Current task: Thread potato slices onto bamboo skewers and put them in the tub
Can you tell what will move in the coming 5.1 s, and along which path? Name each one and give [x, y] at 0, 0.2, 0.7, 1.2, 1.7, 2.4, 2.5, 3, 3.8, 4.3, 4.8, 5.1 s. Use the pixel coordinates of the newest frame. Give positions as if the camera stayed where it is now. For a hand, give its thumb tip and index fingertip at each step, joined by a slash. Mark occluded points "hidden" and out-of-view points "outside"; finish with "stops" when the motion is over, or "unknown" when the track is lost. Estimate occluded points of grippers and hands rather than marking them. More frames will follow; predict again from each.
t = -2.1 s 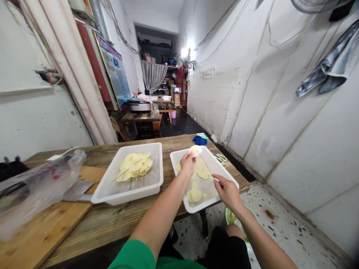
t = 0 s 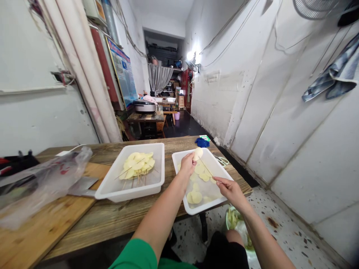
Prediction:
bamboo skewer: [206, 167] [206, 167] [212, 163] [212, 164] [220, 158] [208, 164] [209, 166] [210, 165] [204, 169] stops
potato slice: [198, 154] [198, 154] [214, 166] [213, 165] [221, 163] [207, 173] [209, 173] [210, 170] [206, 172] stops
left hand: [196, 151]/[195, 154] [197, 151]/[196, 154] [212, 162]/[209, 165] [214, 160]/[218, 164] [202, 179]/[201, 175] [198, 175]/[200, 171] [198, 175]/[199, 173] [198, 179]/[196, 175] [192, 155]/[192, 155] [190, 152]/[190, 151] stops
right hand: [217, 183]/[212, 179] [217, 182]/[211, 178] [217, 176]/[214, 178] [216, 176]/[212, 179] [223, 174]/[219, 177] [214, 179]/[210, 183] [214, 179]/[210, 184] [215, 179]/[211, 181] [213, 181]/[209, 183] [213, 181]/[208, 184] stops

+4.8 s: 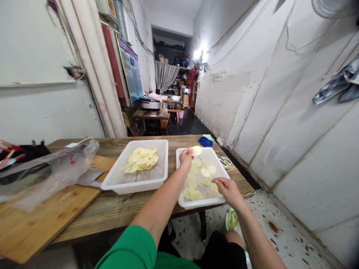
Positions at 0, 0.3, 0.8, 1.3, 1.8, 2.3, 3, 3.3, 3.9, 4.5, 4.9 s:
bamboo skewer: [206, 167] [206, 167] [208, 167] [208, 166] [207, 167] [208, 168] [209, 169] [211, 166] [218, 164] [215, 165] [222, 163]
potato slice: [209, 171] [209, 171] [210, 170] [209, 170] [209, 170] [209, 170] [210, 169] [211, 167] [218, 165] [216, 167] [222, 164]
potato slice: [196, 151] [197, 151] [204, 154] [200, 154] [199, 155] [201, 156] [204, 159] [207, 156] [215, 155] [213, 156] [220, 154]
potato slice: hidden hidden hidden hidden hidden hidden hidden hidden hidden [200, 156] [205, 171]
left hand: [192, 148]/[192, 147] [194, 149]/[194, 147] [200, 152]/[200, 150] [197, 153]/[197, 152] [196, 153]/[195, 152] [196, 156]/[195, 155] [201, 158]/[200, 156] [203, 153]/[203, 154] [204, 173]/[199, 168] [201, 158]/[202, 155] [201, 170]/[206, 166]
right hand: [215, 180]/[211, 185] [215, 180]/[211, 184] [216, 179]/[211, 181] [216, 180]/[212, 181] [216, 181]/[213, 183] [217, 181]/[213, 182] [217, 180]/[213, 182] [218, 178]/[214, 180] [221, 177]/[218, 179] [220, 178]/[217, 180] [224, 177]/[220, 178]

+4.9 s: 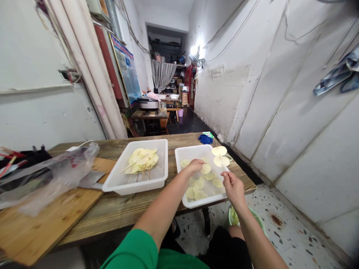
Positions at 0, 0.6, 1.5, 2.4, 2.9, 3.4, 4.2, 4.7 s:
bamboo skewer: [222, 160] [221, 159] [219, 160] [215, 163] stops
potato slice: [222, 161] [222, 162] [220, 162] [216, 164] stops
potato slice: [219, 151] [219, 151] [217, 151] [212, 154] stops
left hand: [202, 168]/[206, 163] [217, 187]/[219, 185] [201, 171]/[203, 166] [198, 149]/[200, 149] [200, 147]/[200, 144] [201, 147]/[200, 147] [202, 147]/[202, 147] [206, 149]/[205, 149]

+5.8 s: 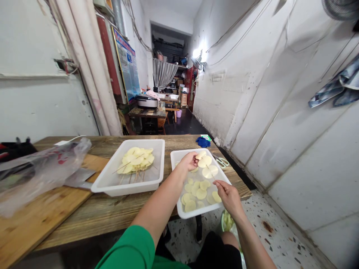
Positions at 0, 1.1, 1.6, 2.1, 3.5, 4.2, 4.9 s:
bamboo skewer: [209, 167] [211, 161] [210, 158] [203, 163] [201, 165] [204, 164] [208, 160]
potato slice: [210, 171] [211, 164] [210, 162] [205, 168] [202, 169] [205, 167] [208, 165]
potato slice: [205, 161] [209, 154] [208, 152] [201, 154] [199, 160] [203, 157] [207, 155]
potato slice: [201, 155] [207, 148] [208, 144] [199, 147] [195, 148] [200, 149] [205, 146]
left hand: [200, 155]/[197, 155] [205, 150]/[212, 153] [212, 158]/[216, 158] [200, 147]/[206, 149] [188, 142]/[198, 144] [192, 143]/[204, 147] [200, 155]/[212, 150]
right hand: [217, 183]/[212, 183] [215, 175]/[210, 177] [212, 173]/[206, 176] [208, 175]/[202, 179] [206, 177]/[201, 181] [209, 175]/[203, 177] [211, 173]/[205, 175]

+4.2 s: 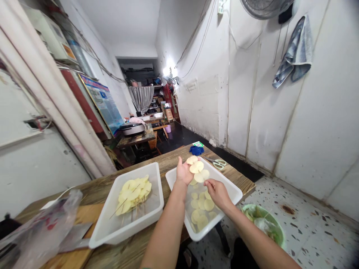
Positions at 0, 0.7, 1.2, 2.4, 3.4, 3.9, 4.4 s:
bamboo skewer: [200, 173] [202, 168] [204, 166] [206, 169] [183, 163] [138, 180] hidden
potato slice: [201, 176] [203, 173] [206, 171] [206, 173] [185, 165] [139, 185] hidden
potato slice: [197, 167] [199, 164] [201, 161] [203, 162] [178, 159] [130, 186] hidden
potato slice: [192, 160] [195, 155] [198, 153] [199, 155] [172, 154] [122, 187] hidden
left hand: [183, 156]/[195, 156] [193, 166]/[203, 157] [202, 167]/[210, 161] [203, 165]/[204, 166] [194, 161]/[202, 162] unknown
right hand: [207, 182]/[203, 187] [208, 180]/[204, 184] [209, 178]/[206, 182] [210, 181]/[210, 184] [192, 175]/[192, 177] [151, 183]/[149, 189] [201, 156]/[200, 157]

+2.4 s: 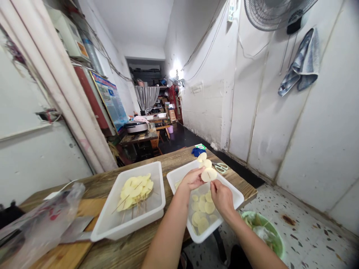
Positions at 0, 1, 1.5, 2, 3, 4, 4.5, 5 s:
bamboo skewer: [208, 171] [186, 164] [141, 177] hidden hidden hidden hidden hidden
potato slice: [209, 175] [188, 166] [142, 183] hidden hidden hidden hidden hidden
potato slice: [206, 164] [182, 159] [133, 183] hidden hidden hidden hidden hidden
potato slice: [203, 157] [176, 154] [125, 183] hidden hidden hidden hidden hidden
potato slice: hidden hidden hidden hidden [211, 180] [204, 175] hidden hidden
bamboo skewer: hidden hidden hidden hidden hidden [206, 159] [198, 165] [214, 162]
left hand: [205, 167]/[207, 168] [196, 163]/[204, 164] unknown
right hand: [212, 183]/[211, 186] [195, 176]/[195, 178] [153, 182]/[151, 187] [204, 158]/[203, 159] [226, 183]/[226, 183] [225, 170]/[225, 173] [212, 176]/[209, 178] [219, 176]/[216, 172]

